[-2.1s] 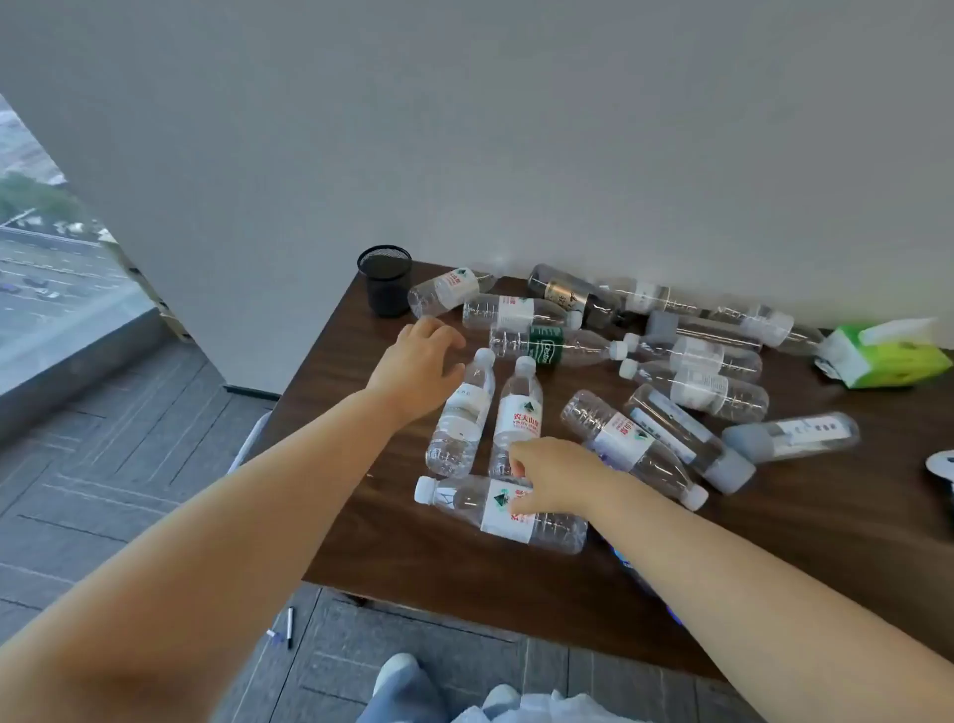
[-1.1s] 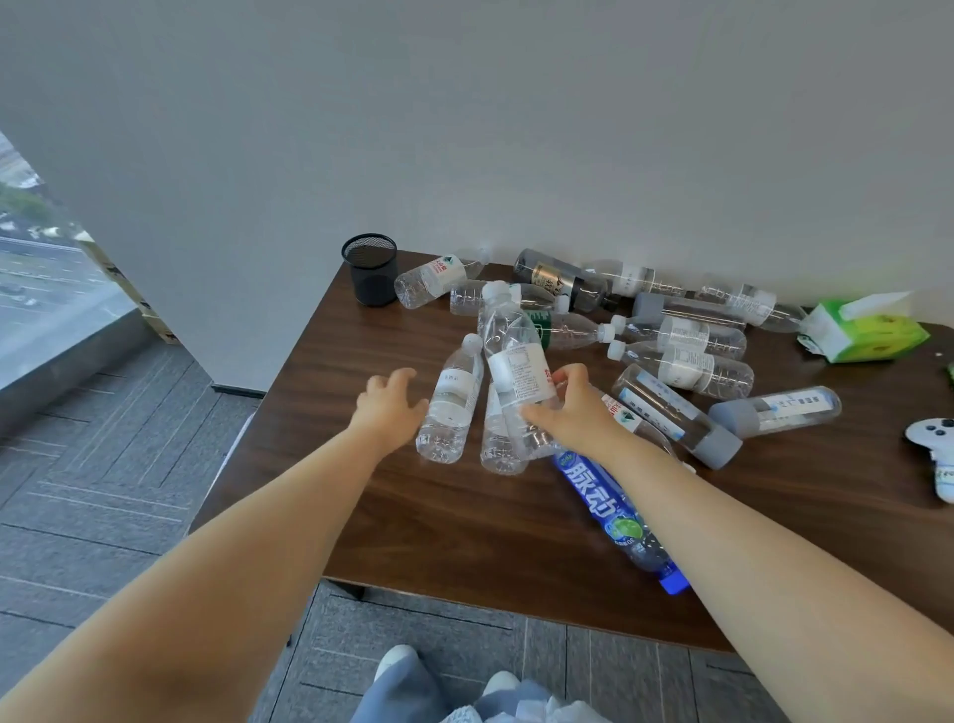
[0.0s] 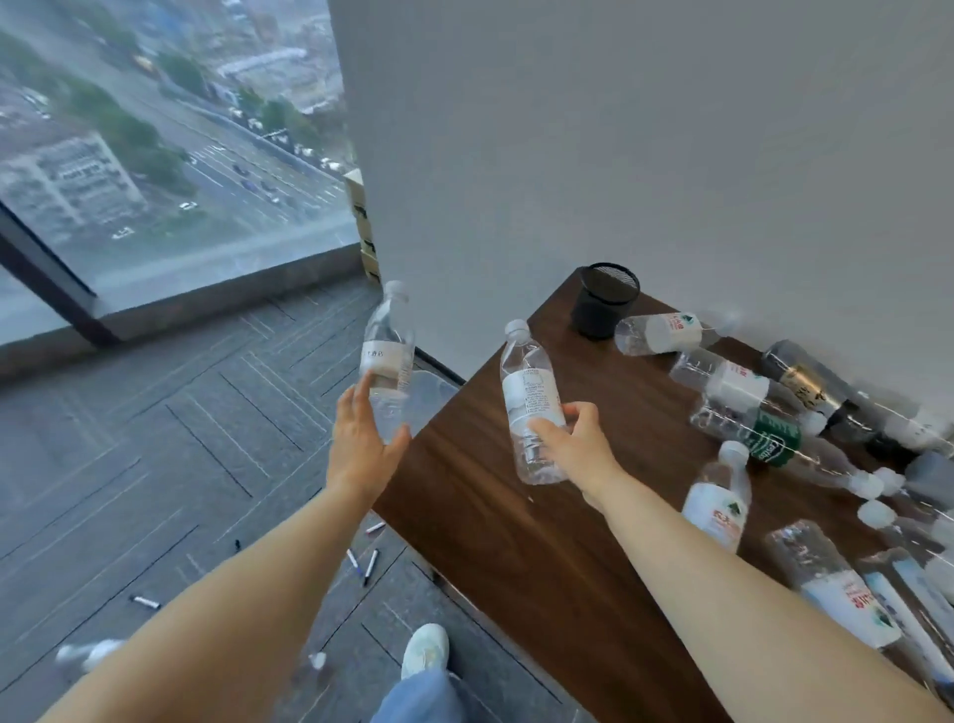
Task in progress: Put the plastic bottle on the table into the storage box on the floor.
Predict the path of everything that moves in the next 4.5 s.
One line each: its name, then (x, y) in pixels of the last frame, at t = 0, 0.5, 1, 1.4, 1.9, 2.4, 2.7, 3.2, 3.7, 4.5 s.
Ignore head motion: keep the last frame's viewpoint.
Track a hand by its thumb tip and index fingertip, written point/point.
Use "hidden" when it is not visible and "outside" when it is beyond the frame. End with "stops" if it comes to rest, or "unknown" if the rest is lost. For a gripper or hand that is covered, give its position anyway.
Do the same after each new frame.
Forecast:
clear water bottle with red and white label: (532, 402) (398, 370) (421, 431) stops
clear water bottle with white label: (386, 361) (321, 377) (379, 400) (398, 474) stops
clear water bottle with red and white label: (717, 507) (717, 507) (717, 507) (717, 507) (717, 507) (717, 507) (710, 516) (700, 481) (587, 407) (243, 412)
blue-label bottle with blue cap: outside outside outside outside outside outside outside (799, 685) (671, 521) (378, 401)
left hand: (407, 422)/(365, 371) (311, 404)/(271, 363) (355, 396)/(320, 361) (349, 380)/(346, 372) (460, 375)/(467, 382) (706, 500)/(682, 460) (723, 555)/(735, 521) (690, 546)/(677, 457) (575, 472)/(554, 402) (267, 459)/(214, 414)
right hand: (532, 418)/(559, 406) (402, 342)/(432, 352) (418, 356)/(413, 360) (427, 351)/(420, 353) (539, 384)/(529, 386) (775, 510)/(767, 515) (863, 586)/(852, 590) (761, 687)/(833, 632) (648, 502)/(678, 472) (355, 390)/(378, 383)

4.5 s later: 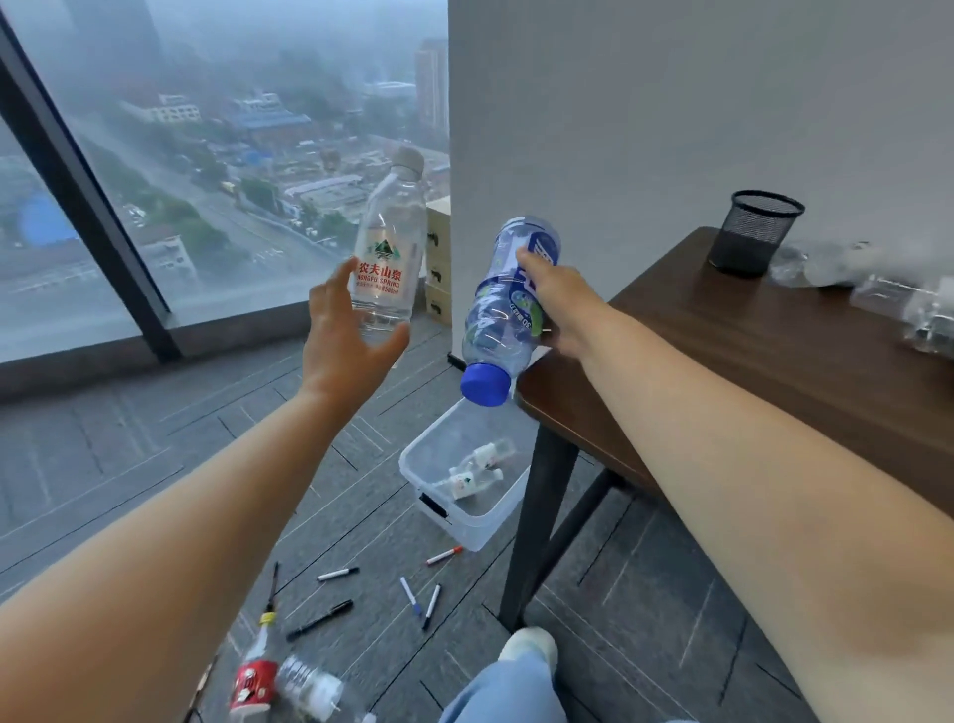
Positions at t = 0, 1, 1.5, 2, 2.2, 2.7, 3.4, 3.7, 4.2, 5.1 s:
clear water bottle with red and white label: (388, 253) (461, 385) (477, 433) stops
blue-label bottle with blue cap: (511, 306) (496, 465) stops
clear water bottle with red and white label: outside outside outside outside outside outside outside outside outside (457, 294)
cylindrical clear bottle with wide gray cap: outside outside outside outside outside outside outside outside outside (535, 264)
left hand: (403, 323)/(352, 257) (460, 354)/(426, 323) (486, 295)/(491, 300) (694, 295)/(688, 308) (858, 331)/(863, 340) outside outside outside outside (463, 304)/(431, 279)
right hand: (511, 250)/(521, 271) (510, 244)/(531, 249) (538, 256)/(534, 269) (782, 300)/(775, 309) outside/(952, 355) outside outside outside outside (533, 245)/(528, 261)

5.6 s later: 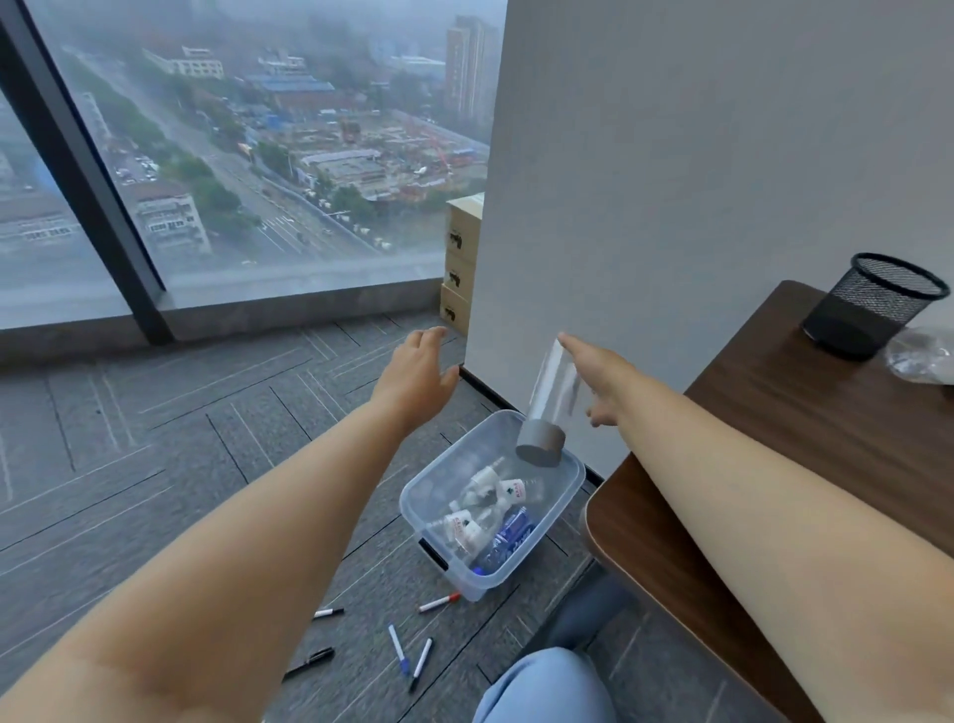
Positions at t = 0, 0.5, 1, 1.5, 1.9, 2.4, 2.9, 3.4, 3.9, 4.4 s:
cylindrical clear bottle with wide gray cap: (550, 402) (497, 533) stops
clear water bottle with green label: outside outside outside outside outside outside outside (913, 204) (573, 317) (500, 446)
clear water bottle with red and white label: outside outside outside outside outside outside outside (722, 188) (495, 264) (514, 349)
left hand: (455, 364)/(439, 326) (494, 368)/(493, 362) (705, 381)/(703, 380) outside outside outside outside (716, 244)/(664, 181) (504, 300)/(462, 265) (519, 372)/(488, 345)
right hand: (560, 336)/(577, 357) (569, 354)/(568, 361) (791, 394)/(779, 405) outside outside outside outside (835, 239)/(904, 193) (566, 315)/(607, 261) (556, 306)/(583, 271)

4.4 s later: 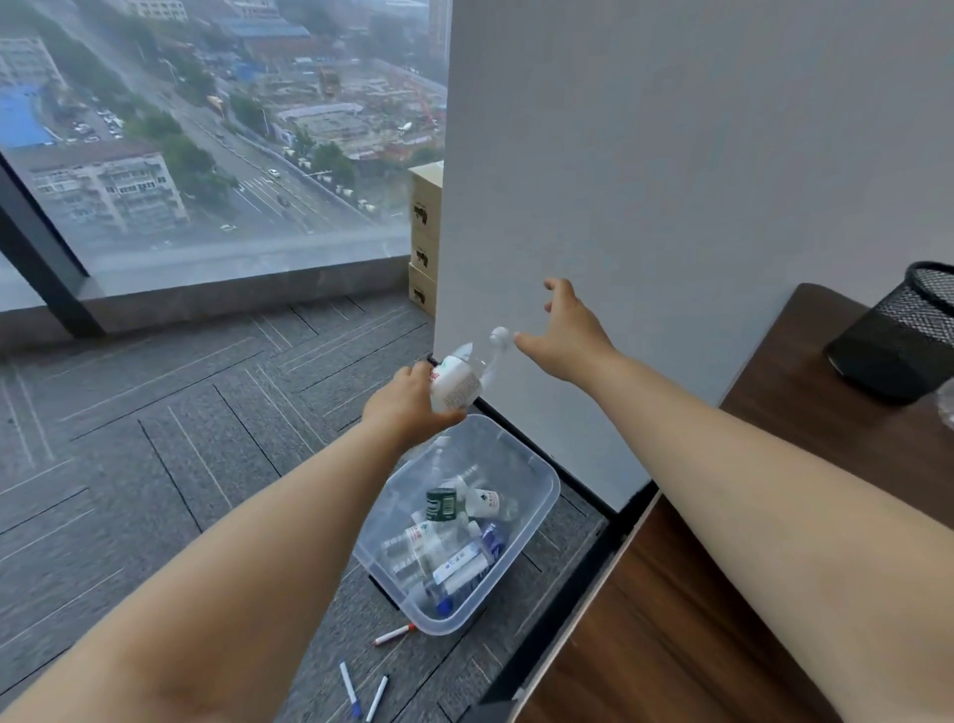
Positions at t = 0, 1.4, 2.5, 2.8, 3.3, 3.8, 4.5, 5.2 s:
clear water bottle with red and white label: hidden hidden hidden hidden hidden outside (471, 265) (459, 374)
cylindrical clear bottle with wide gray cap: hidden hidden hidden hidden hidden outside (563, 350) (507, 533)
left hand: (467, 408)/(431, 369) outside/(948, 391) outside unknown
right hand: (509, 330)/(547, 279) outside unknown

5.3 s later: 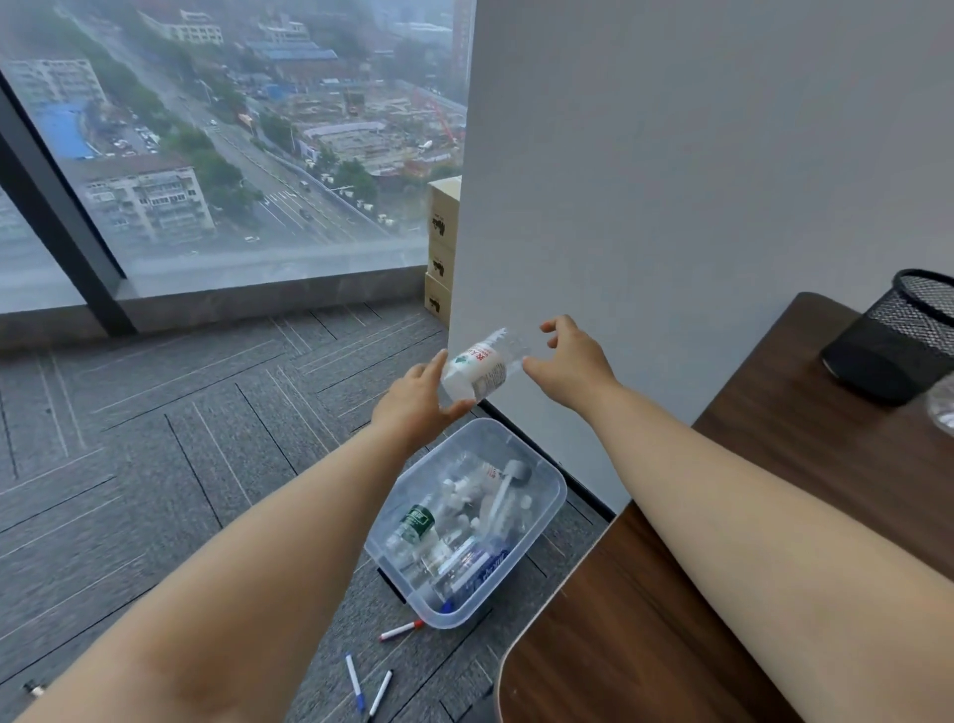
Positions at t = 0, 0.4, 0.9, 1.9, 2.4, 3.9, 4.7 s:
clear water bottle with red and white label: (479, 370) (512, 521) hidden hidden hidden hidden hidden
clear water bottle with red and white label: outside outside outside outside outside (553, 180) (466, 380)
dark bottle with gold label and black cap: outside outside outside outside outside (596, 290) (498, 514)
left hand: (474, 404)/(440, 349) (458, 378)/(456, 375) (590, 332)/(587, 340) outside outside (573, 245)/(502, 163) (465, 411)/(435, 388)
right hand: (523, 355)/(544, 326) (526, 350)/(527, 341) (663, 342)/(654, 343) outside outside (603, 296)/(637, 281) (516, 335)/(549, 313)

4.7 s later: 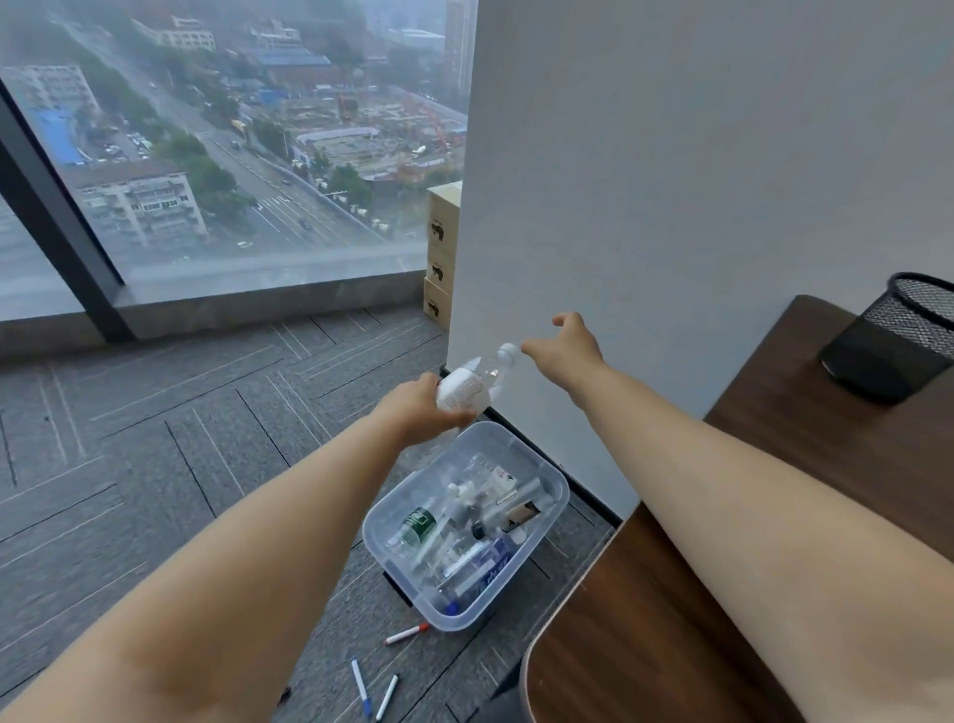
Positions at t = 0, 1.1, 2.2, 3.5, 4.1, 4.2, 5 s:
clear water bottle with white label: hidden hidden outside outside outside outside (474, 267)
cylindrical clear bottle with wide gray cap: outside outside outside outside outside outside (507, 474)
left hand: (475, 414)/(444, 391) (808, 340)/(789, 352) outside outside outside outside (473, 327)/(423, 269)
right hand: (525, 339)/(556, 317) (904, 387)/(897, 394) unknown

